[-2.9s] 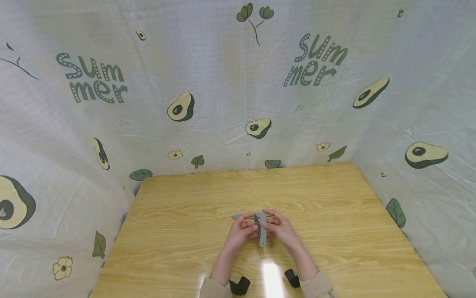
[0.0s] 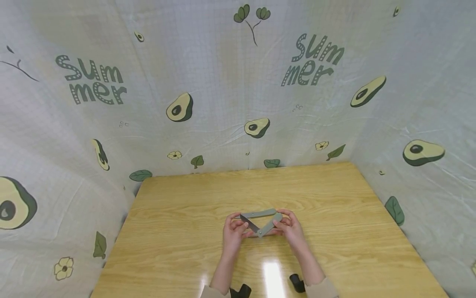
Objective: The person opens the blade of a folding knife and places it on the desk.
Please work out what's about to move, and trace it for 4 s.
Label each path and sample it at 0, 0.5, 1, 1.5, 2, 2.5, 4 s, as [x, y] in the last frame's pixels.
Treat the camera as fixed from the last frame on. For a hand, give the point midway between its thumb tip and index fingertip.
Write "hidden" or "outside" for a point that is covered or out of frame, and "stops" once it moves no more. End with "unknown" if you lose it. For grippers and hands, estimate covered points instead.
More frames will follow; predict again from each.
gray-green folding knife: [261, 229] [260, 228] [258, 227] [257, 226] [256, 225] [256, 226] [258, 247]
left hand: [245, 221] [241, 222] [237, 224] [235, 225] [234, 227] [233, 230] [237, 256]
right hand: [278, 219] [279, 221] [278, 222] [279, 223] [279, 224] [279, 226] [284, 255]

